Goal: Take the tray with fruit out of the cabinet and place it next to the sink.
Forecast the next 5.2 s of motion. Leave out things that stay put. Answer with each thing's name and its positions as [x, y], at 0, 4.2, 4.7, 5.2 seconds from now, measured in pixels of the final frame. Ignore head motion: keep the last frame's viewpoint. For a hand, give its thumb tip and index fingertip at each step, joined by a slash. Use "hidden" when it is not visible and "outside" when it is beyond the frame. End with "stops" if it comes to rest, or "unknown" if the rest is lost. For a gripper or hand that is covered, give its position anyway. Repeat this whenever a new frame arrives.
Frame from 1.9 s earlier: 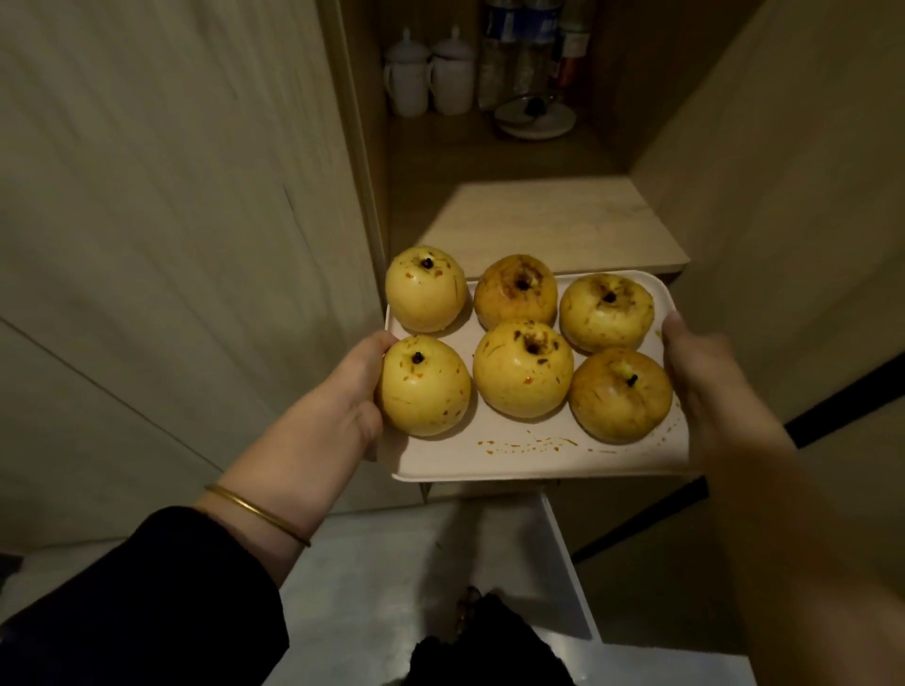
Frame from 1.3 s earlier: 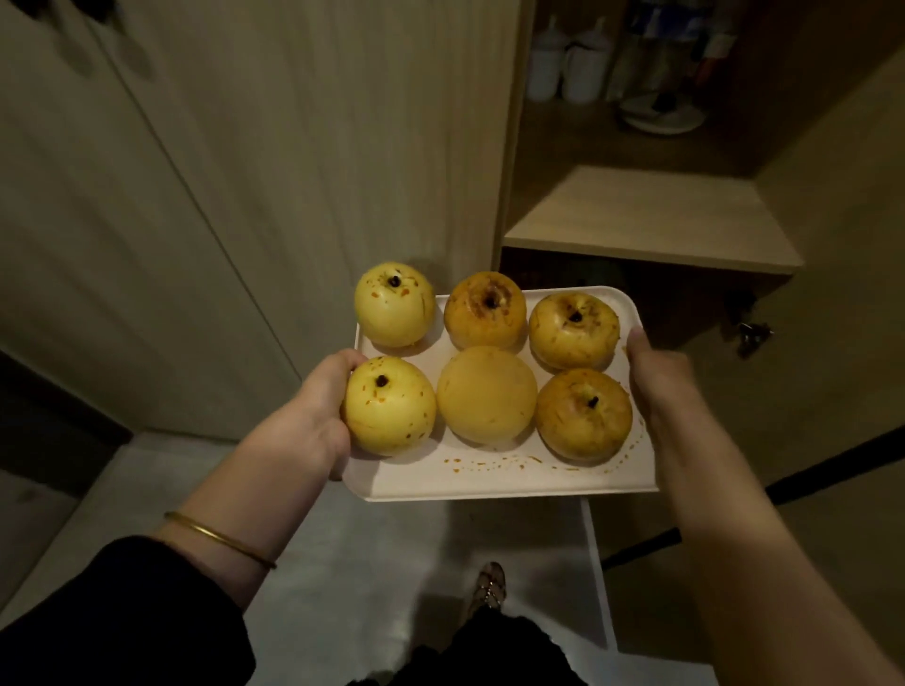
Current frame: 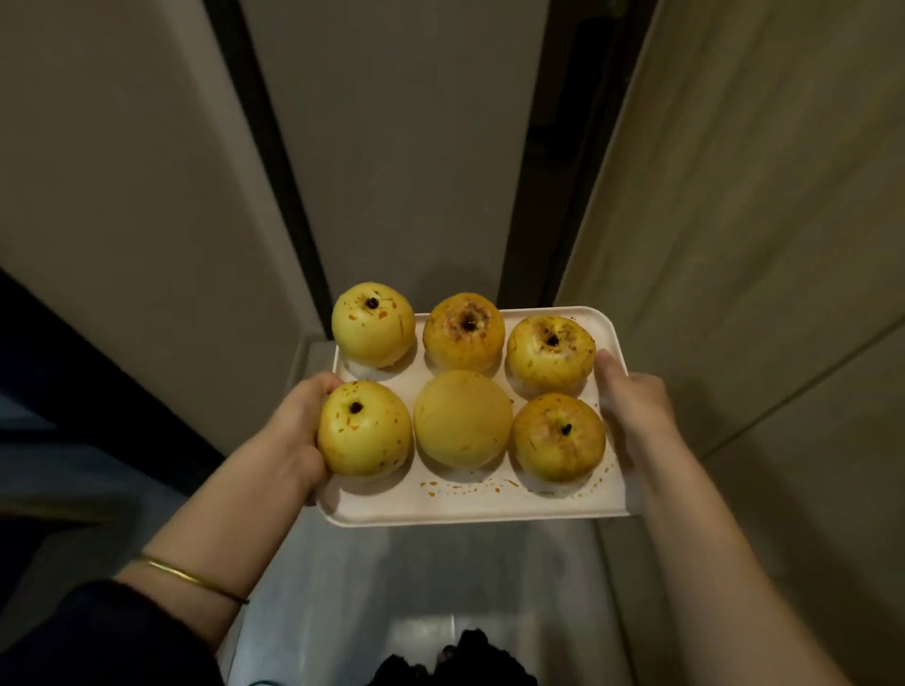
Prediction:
pale pink rectangular tray: [475, 420] outside outside outside
small golden spotted apple: [550, 354] outside outside outside
brownish yellow apple: [557, 438] outside outside outside
bruised orange-yellow apple: [464, 332] outside outside outside
large yellow spotted apple: [462, 419] outside outside outside
pale yellow apple: [365, 429] outside outside outside
yellow speckled apple: [373, 324] outside outside outside
right hand: [602, 347]/[591, 386] outside outside outside

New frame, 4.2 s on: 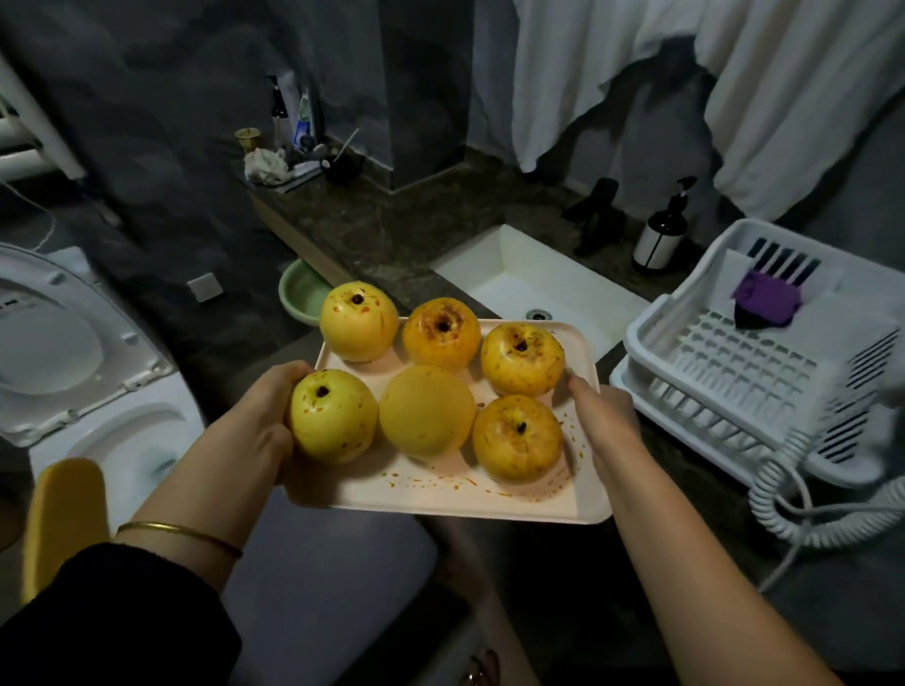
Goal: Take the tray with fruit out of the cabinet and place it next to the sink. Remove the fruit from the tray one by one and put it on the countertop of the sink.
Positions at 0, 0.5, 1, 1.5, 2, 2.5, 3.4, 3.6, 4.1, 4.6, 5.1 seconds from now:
pale pink rectangular tray: [450, 423] [483, 380] [492, 357] [486, 298] [454, 222] [432, 189] [440, 205] [432, 208] [410, 220] [407, 236] [411, 244]
small golden spotted apple: [522, 359] [553, 328] [558, 309] [545, 260] [507, 198] [482, 173] [484, 189] [474, 193] [450, 211] [447, 227] [452, 235]
brownish yellow apple: [518, 438] [546, 394] [550, 367] [532, 305] [486, 227] [460, 194] [469, 211] [459, 215] [432, 230] [430, 245] [434, 254]
bruised orange-yellow apple: [441, 334] [484, 297] [491, 279] [487, 232] [458, 166] [437, 138] [441, 159] [432, 163] [412, 179] [411, 196] [415, 206]
large yellow spotted apple: [427, 410] [469, 362] [475, 339] [470, 278] [439, 199] [417, 166] [427, 187] [418, 191] [397, 204] [397, 220] [402, 229]
pale yellow apple: [332, 416] [381, 362] [389, 341] [400, 284] [390, 205] [375, 174] [385, 198] [377, 202] [361, 213] [363, 227] [367, 237]
yellow speckled apple: [359, 321] [407, 282] [416, 267] [426, 225] [415, 161] [399, 134] [404, 158] [395, 161] [382, 174] [382, 190] [383, 199]
right hand: [567, 371]/[563, 393] [601, 336]/[608, 352] [597, 327]/[602, 347] [576, 271]/[581, 300] [539, 215]/[533, 227] [509, 190]/[505, 197] [509, 202]/[511, 211] [499, 204]/[501, 219] [474, 222]/[466, 233] [469, 234]/[465, 246] [470, 231]/[473, 252]

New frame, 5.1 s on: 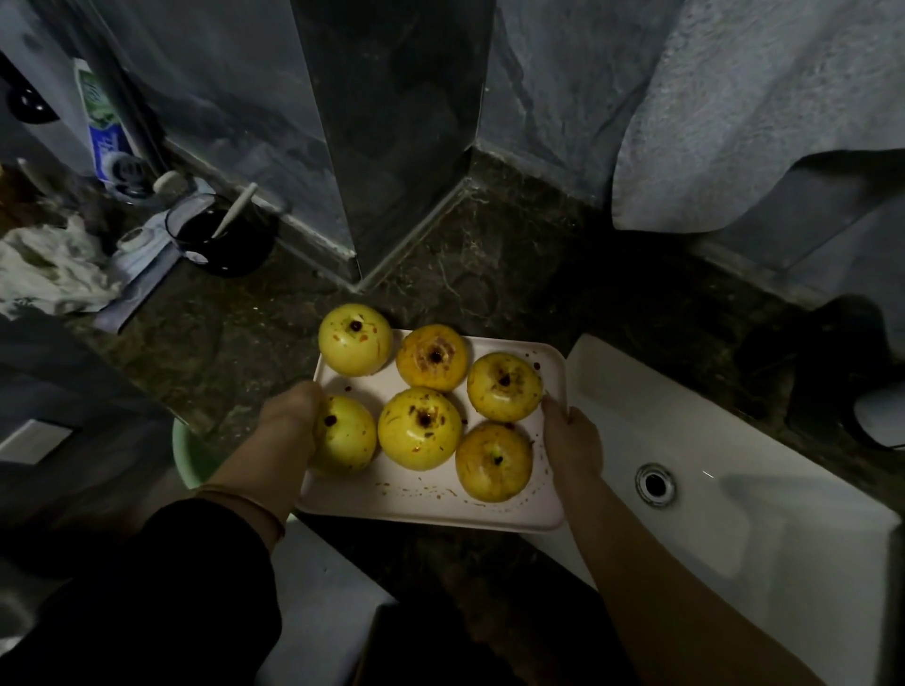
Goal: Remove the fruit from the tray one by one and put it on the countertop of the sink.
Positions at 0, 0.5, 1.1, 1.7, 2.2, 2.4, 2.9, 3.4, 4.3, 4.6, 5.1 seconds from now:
pale pink rectangular tray: [434, 430] [426, 413] stops
small golden spotted apple: [505, 386] [492, 370] [491, 368] [483, 362] [582, 291] [641, 287] [655, 278] [666, 281] stops
brownish yellow apple: [493, 461] [481, 442] [482, 442] [482, 442] [482, 442] [482, 442] [482, 442] [482, 442] [498, 401] [658, 329] [711, 319]
bruised orange-yellow apple: [433, 358] [423, 341] [428, 332] stops
large yellow spotted apple: [420, 429] [408, 409] [401, 399] stops
pale yellow apple: [341, 434] [331, 418] [316, 420] stops
yellow speckled apple: [355, 339] [346, 323] stops
left hand: [312, 382]/[321, 397] [306, 360]/[289, 386] [367, 362]/[351, 330] [457, 370]/[435, 324] [486, 336]/[468, 291] [507, 330]/[492, 282] [484, 345]/[475, 298] [454, 357]/[455, 310] [441, 366]/[438, 329] [460, 358]/[455, 325] [471, 354]/[469, 325]
right hand: [549, 392]/[548, 410] [542, 373]/[553, 397] [524, 354]/[545, 337] [463, 386]/[489, 326] [556, 294]/[613, 266] [615, 289]/[684, 263] [630, 282]/[695, 266] [581, 301]/[660, 263] [483, 436]/[497, 361] [624, 337]/[697, 316] [680, 324]/[753, 307]

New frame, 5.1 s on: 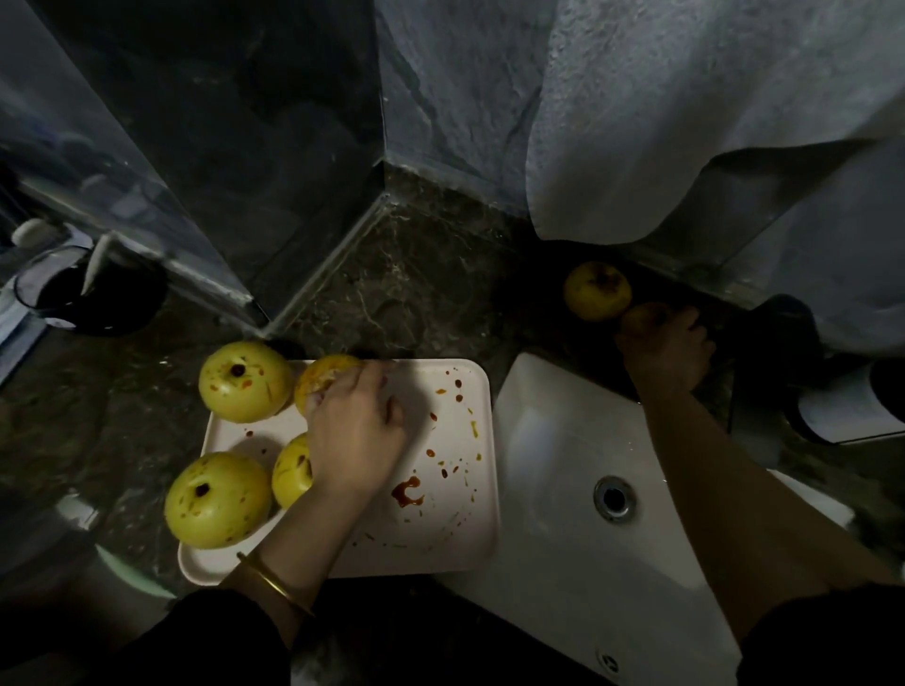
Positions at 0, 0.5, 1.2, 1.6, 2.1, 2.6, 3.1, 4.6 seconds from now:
bruised orange-yellow apple: [327, 385] [327, 385] [321, 397] [385, 363] [556, 324] [555, 326] stops
large yellow spotted apple: [298, 471] [298, 471] [298, 471] [298, 471] [298, 471] [298, 471] [310, 487] [660, 268]
left hand: [387, 403]/[384, 368] [381, 427]/[386, 415] [352, 468]/[366, 478] [355, 458]/[372, 465] [377, 436]/[390, 444] [367, 460]/[381, 469] [280, 508]/[301, 512] [375, 451]/[384, 468]
right hand: [617, 334]/[689, 310] [527, 317]/[585, 263] [334, 419]/[312, 344] [380, 400]/[392, 319] [526, 337]/[598, 304] [522, 347]/[609, 313] [336, 520]/[306, 421] [615, 271]/[698, 249]

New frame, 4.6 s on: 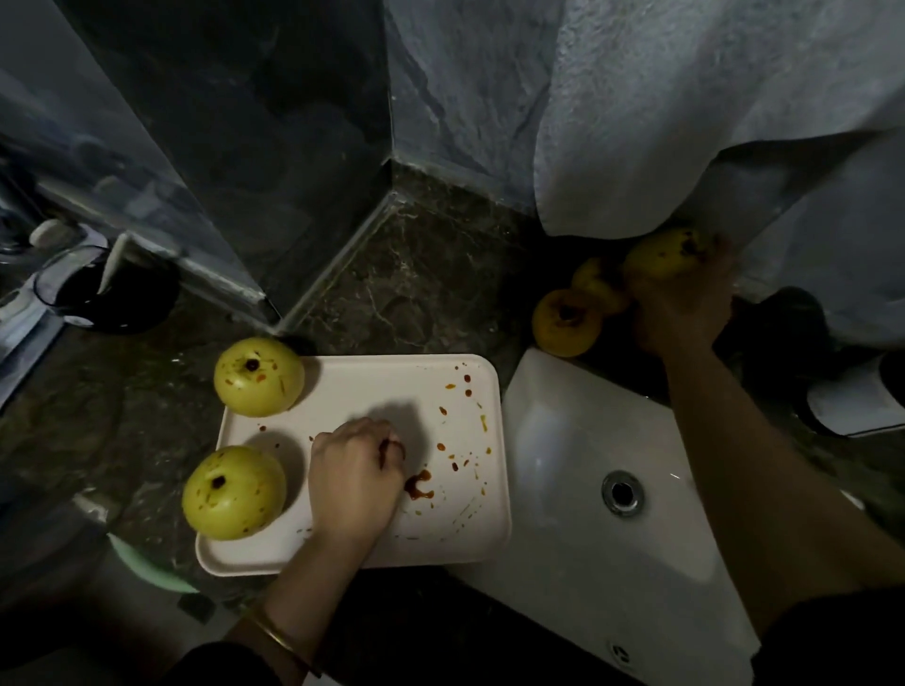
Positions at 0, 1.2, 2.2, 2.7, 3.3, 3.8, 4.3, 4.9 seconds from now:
pale yellow apple: [233, 492] [233, 492] [459, 369] [516, 263] [538, 250] stops
yellow speckled apple: [259, 376] [259, 376] [259, 376] [259, 376] [259, 376] [259, 376] [249, 375] [566, 275]
left hand: [388, 443]/[396, 461] [331, 507]/[345, 517] [382, 537]/[398, 553] [388, 473]/[405, 486] [384, 457]/[394, 469] [347, 490]/[356, 493] [307, 511]/[320, 509] [408, 492]/[421, 482]
right hand: [622, 266]/[705, 243] [360, 398]/[377, 355] [429, 405]/[479, 324] [485, 290]/[545, 222] [507, 264]/[570, 225] [308, 363]/[331, 297] [243, 416]/[252, 329] [521, 291]/[595, 243]

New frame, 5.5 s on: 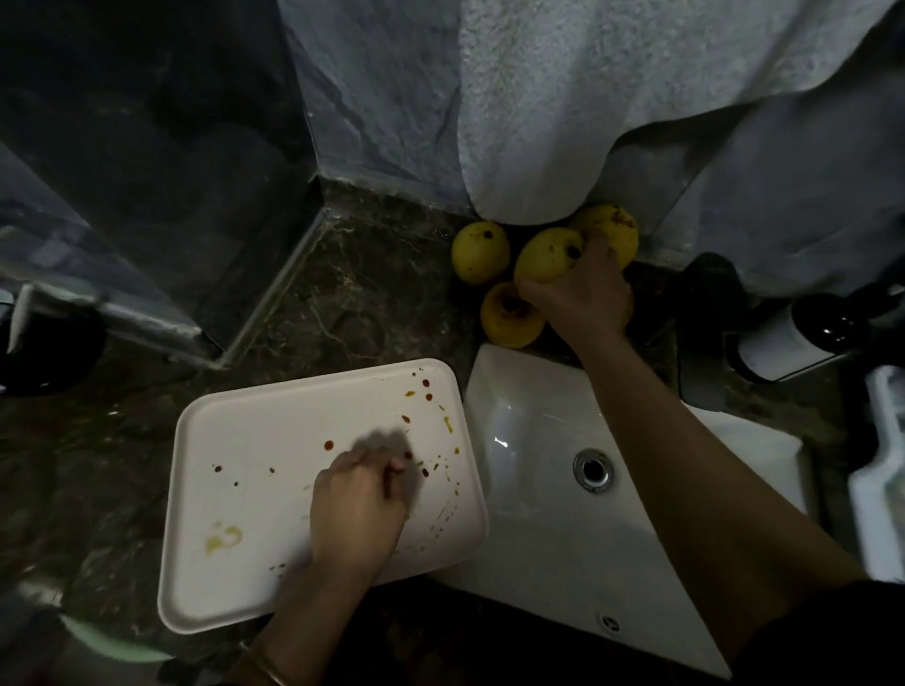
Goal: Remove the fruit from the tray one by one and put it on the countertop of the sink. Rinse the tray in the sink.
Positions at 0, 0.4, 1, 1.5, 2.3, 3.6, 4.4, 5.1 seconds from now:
pale pink rectangular tray: [322, 489] [322, 489] [322, 489] [322, 489] [329, 483] [611, 522] [613, 493] [626, 489]
yellow speckled apple: [550, 260] [524, 228] [524, 234] [528, 239] stops
left hand: [386, 494]/[397, 483] [367, 497]/[376, 482] [366, 485]/[374, 471] [371, 480]/[381, 474] [270, 524]/[243, 484] [521, 456]/[511, 486] [513, 419]/[518, 442] [528, 402]/[527, 436]
right hand: [516, 276]/[586, 233] [489, 239]/[556, 198] [491, 252]/[551, 198] [516, 242]/[566, 207] [464, 434]/[460, 457] [744, 533]/[724, 541] [684, 263]/[720, 234] [691, 261]/[703, 262]

